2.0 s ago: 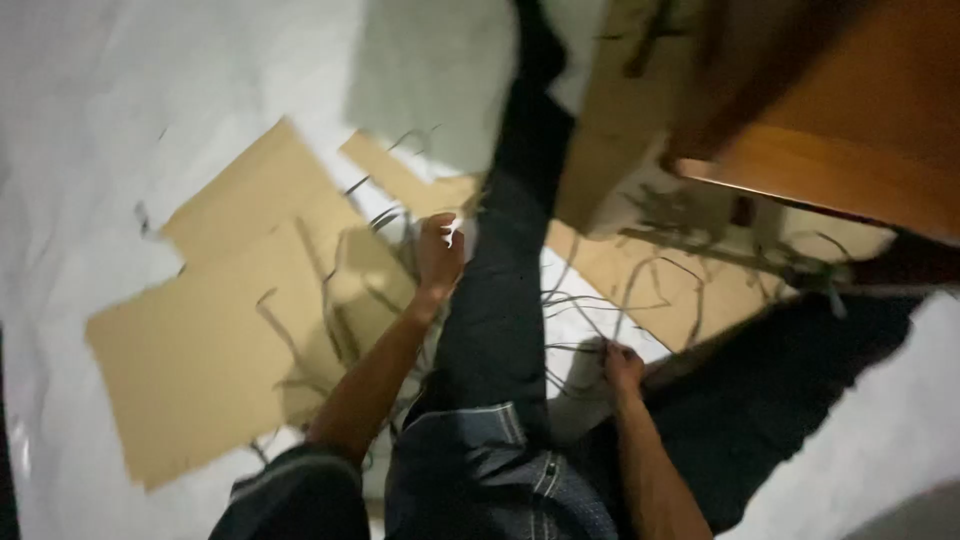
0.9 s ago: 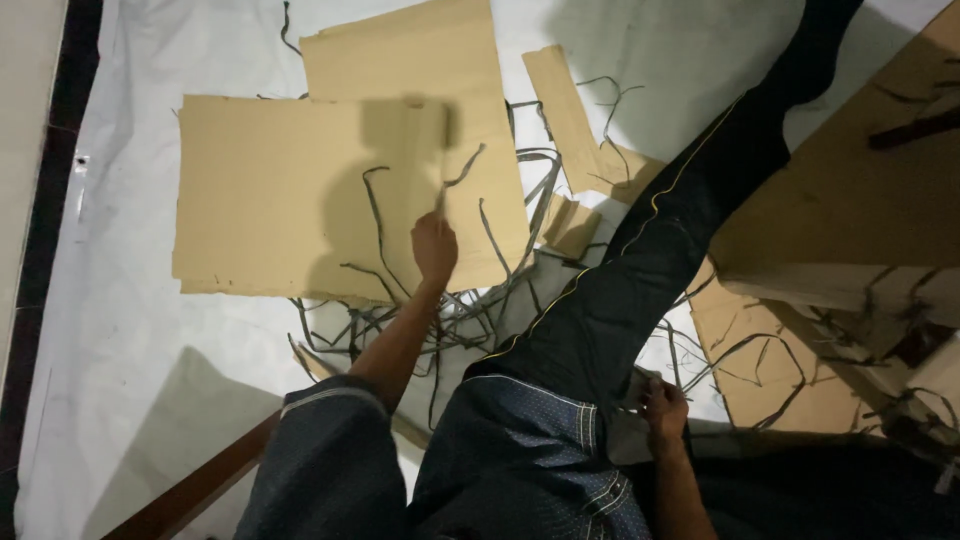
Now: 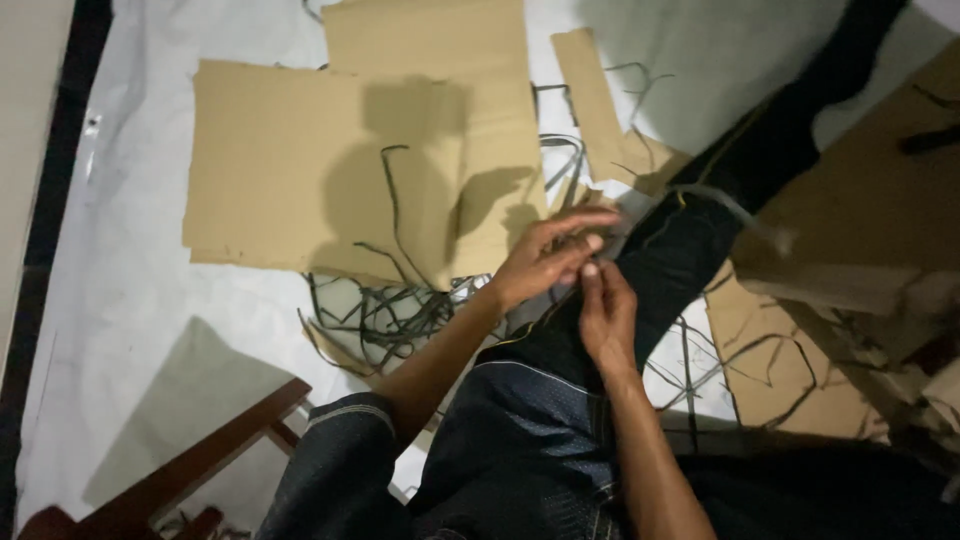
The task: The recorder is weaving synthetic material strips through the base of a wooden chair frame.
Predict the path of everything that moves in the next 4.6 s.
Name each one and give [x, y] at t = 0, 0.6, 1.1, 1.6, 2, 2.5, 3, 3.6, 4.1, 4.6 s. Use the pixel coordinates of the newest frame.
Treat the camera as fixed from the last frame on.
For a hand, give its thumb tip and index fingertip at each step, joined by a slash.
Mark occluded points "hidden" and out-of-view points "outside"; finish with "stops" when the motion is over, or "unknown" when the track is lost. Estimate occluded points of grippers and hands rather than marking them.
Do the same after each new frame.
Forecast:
folded cardboard sheet: [322, 172] [322, 172] [322, 172] [322, 172] [322, 172] [337, 173] [335, 240] [265, 343] stops
flat cardboard sheet: [458, 60] [458, 60] [458, 60] [458, 60] [458, 60] [458, 60] [458, 60] [459, 127] [563, 147] [563, 147]
hooked grey plastic strip: [394, 213] [404, 198] [500, 144] [446, 167] [446, 167] [446, 167] hidden hidden hidden hidden
left hand: [604, 237]/[619, 208] [422, 228]/[419, 216] [475, 217]/[482, 191] [527, 332]/[518, 322] [411, 275]/[424, 269] [418, 252]/[408, 266] [394, 368]/[374, 368] [381, 163]/[362, 146] [437, 176]/[442, 156] [456, 101]/[455, 71]
right hand: [588, 268]/[575, 271] [582, 275]/[575, 280] [583, 279]/[598, 258] [583, 275]/[582, 264] [581, 277]/[574, 267] [586, 277]/[580, 269] [590, 287]/[586, 278] [587, 305]/[584, 290] [579, 305]/[573, 288] [571, 298]/[564, 278]

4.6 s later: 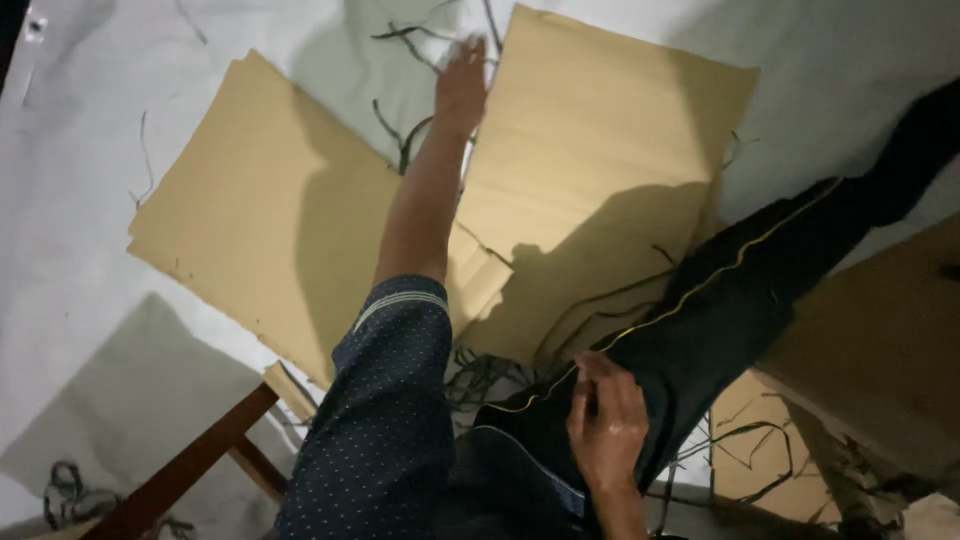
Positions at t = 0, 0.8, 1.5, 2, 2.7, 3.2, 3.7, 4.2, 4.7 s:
flat cardboard sheet: [600, 180] [566, 230] [341, 163] [432, 324] stops
tangled bunch of grey strips: [483, 375] [483, 375] [483, 375] [535, 336] [566, 431] [540, 342] [533, 262] [561, 227] [504, 204]
left hand: [472, 82]/[476, 47] [446, 220]/[431, 213] [248, 182]/[209, 173] [514, 290]/[503, 279] [488, 254]/[486, 255] [503, 335]/[493, 293] [469, 238]/[461, 252] [481, 154]/[489, 121] [443, 259]/[407, 230]
right hand: [586, 382]/[583, 360] [580, 413]/[574, 409] [613, 450]/[603, 444] [627, 444]/[615, 437] [636, 445]/[624, 437] [645, 450]/[635, 441] [659, 452]/[666, 452] [628, 425]/[631, 413] [612, 408]/[615, 404]

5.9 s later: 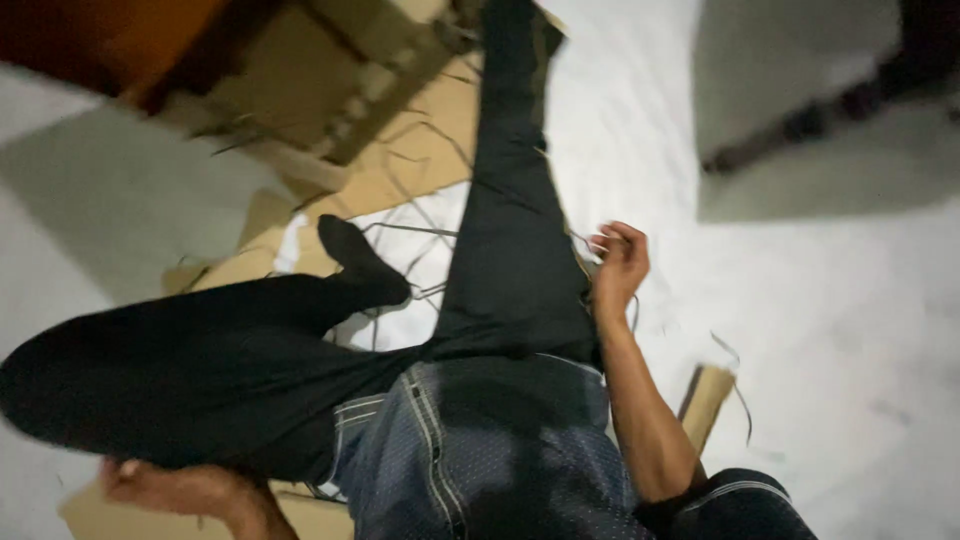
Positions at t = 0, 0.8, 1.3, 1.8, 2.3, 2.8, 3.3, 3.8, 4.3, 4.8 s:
grey plastic tying strips: [588, 243] [608, 194] [667, 133] [441, 186] [422, 211] [430, 219] [417, 235] [398, 217] [312, 143] [332, 132]
left hand: [131, 469]/[125, 447] [295, 213]/[244, 203] [317, 214]/[281, 193] [343, 270]/[313, 250] [298, 283]/[277, 278] [295, 271]/[301, 279] [416, 231]/[416, 224] [334, 220]/[336, 216] [256, 154]/[245, 136] [285, 152]/[275, 144]
right hand: [613, 236]/[613, 228] [589, 221]/[606, 208] [702, 95]/[698, 99] [455, 138]/[455, 143] [418, 177]/[417, 180] [430, 203]/[429, 205] [424, 244]/[425, 242] [435, 170]/[429, 181] [328, 109]/[335, 98] [342, 106]/[348, 105]

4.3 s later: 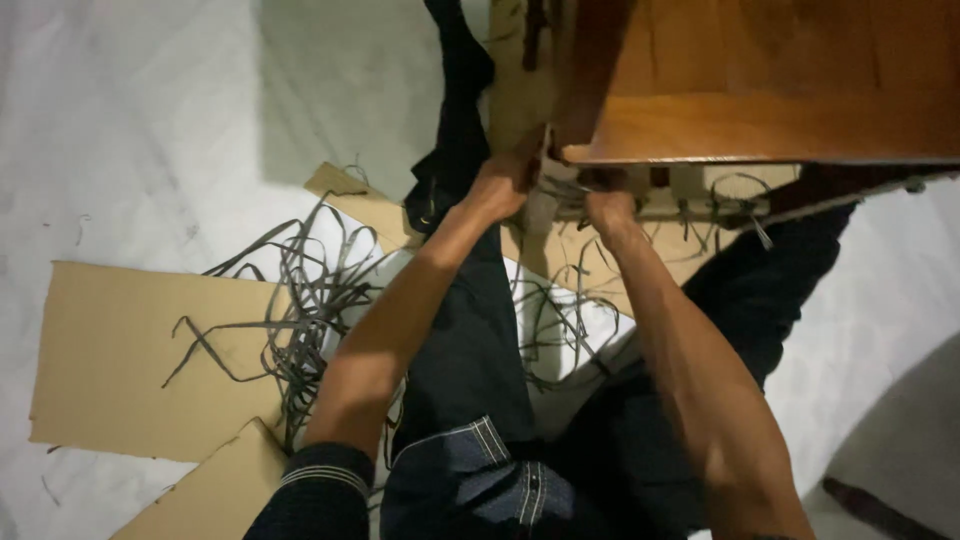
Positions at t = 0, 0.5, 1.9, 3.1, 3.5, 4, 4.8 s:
grey plastic tying strips: [562, 186] [577, 189] [544, 214] [542, 215] [549, 215] [555, 218] [566, 220]
left hand: [542, 170]/[546, 151] [544, 176]/[538, 161] [532, 234]/[535, 234] [528, 231]/[527, 231] [530, 204]/[527, 210] [549, 200]/[552, 209] [561, 199]/[558, 209]
right hand: [585, 171]/[592, 166] [596, 179]/[596, 179] [553, 211]/[555, 213] [557, 214]/[550, 207] [565, 222]/[558, 216] [575, 228]/[572, 221] [593, 239]/[588, 224]

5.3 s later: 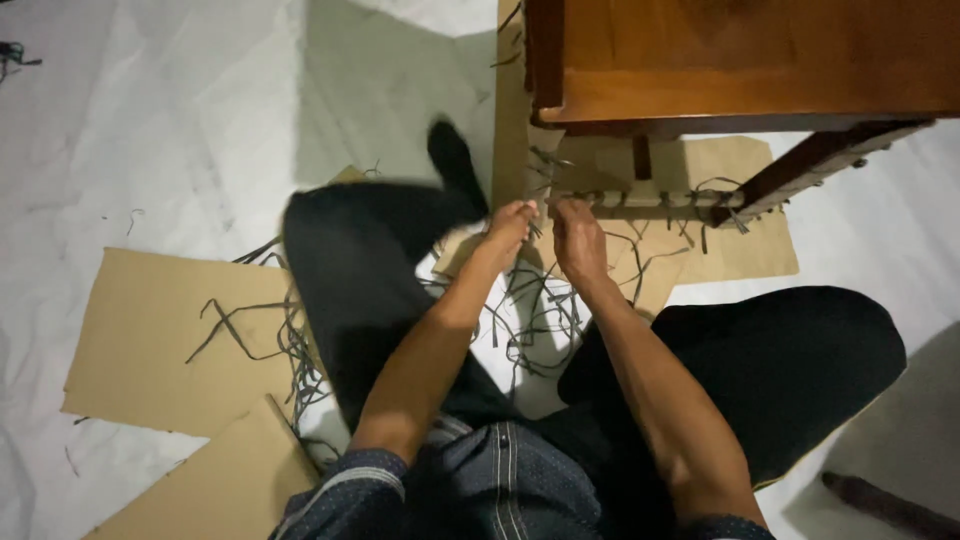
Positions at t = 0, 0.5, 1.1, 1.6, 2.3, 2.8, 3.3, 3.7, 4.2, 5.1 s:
grey plastic tying strips: [540, 210] [531, 208] [521, 199] [534, 191] [528, 193] [524, 197] [524, 194] [530, 189] [533, 191] [535, 198]
left hand: [532, 205]/[536, 214] [521, 212]/[526, 219] [529, 215]/[531, 226] [520, 198]/[528, 194] [518, 197]/[513, 200] [513, 198]/[514, 198] [522, 208]/[526, 203] [521, 198]/[532, 185] [529, 203]/[521, 203] [501, 187]/[498, 188]
right hand: [554, 222]/[548, 214] [535, 203]/[535, 207] [525, 203]/[520, 192] [531, 202]/[523, 190] [538, 198]/[539, 197] [534, 188]/[535, 189] [524, 201]/[517, 189] [527, 194]/[526, 187] [531, 202]/[533, 196] [564, 190]/[563, 196]

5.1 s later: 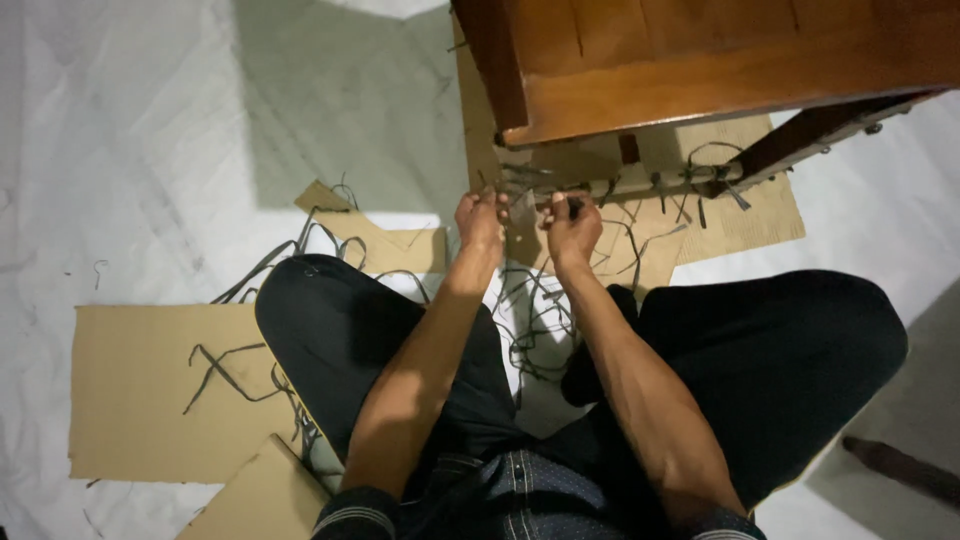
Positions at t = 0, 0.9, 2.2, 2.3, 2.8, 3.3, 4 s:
left hand: [487, 190]/[484, 192] [484, 192]/[483, 191] [510, 204]/[511, 207] [510, 206]/[511, 207] [507, 208]/[503, 203] [514, 208]/[513, 202] [517, 206]/[512, 202]
right hand: [556, 191]/[557, 197] [540, 195]/[531, 204] [518, 210]/[518, 215] [521, 207]/[519, 213] [527, 203]/[517, 211] [530, 197]/[522, 205] [533, 195]/[520, 207]

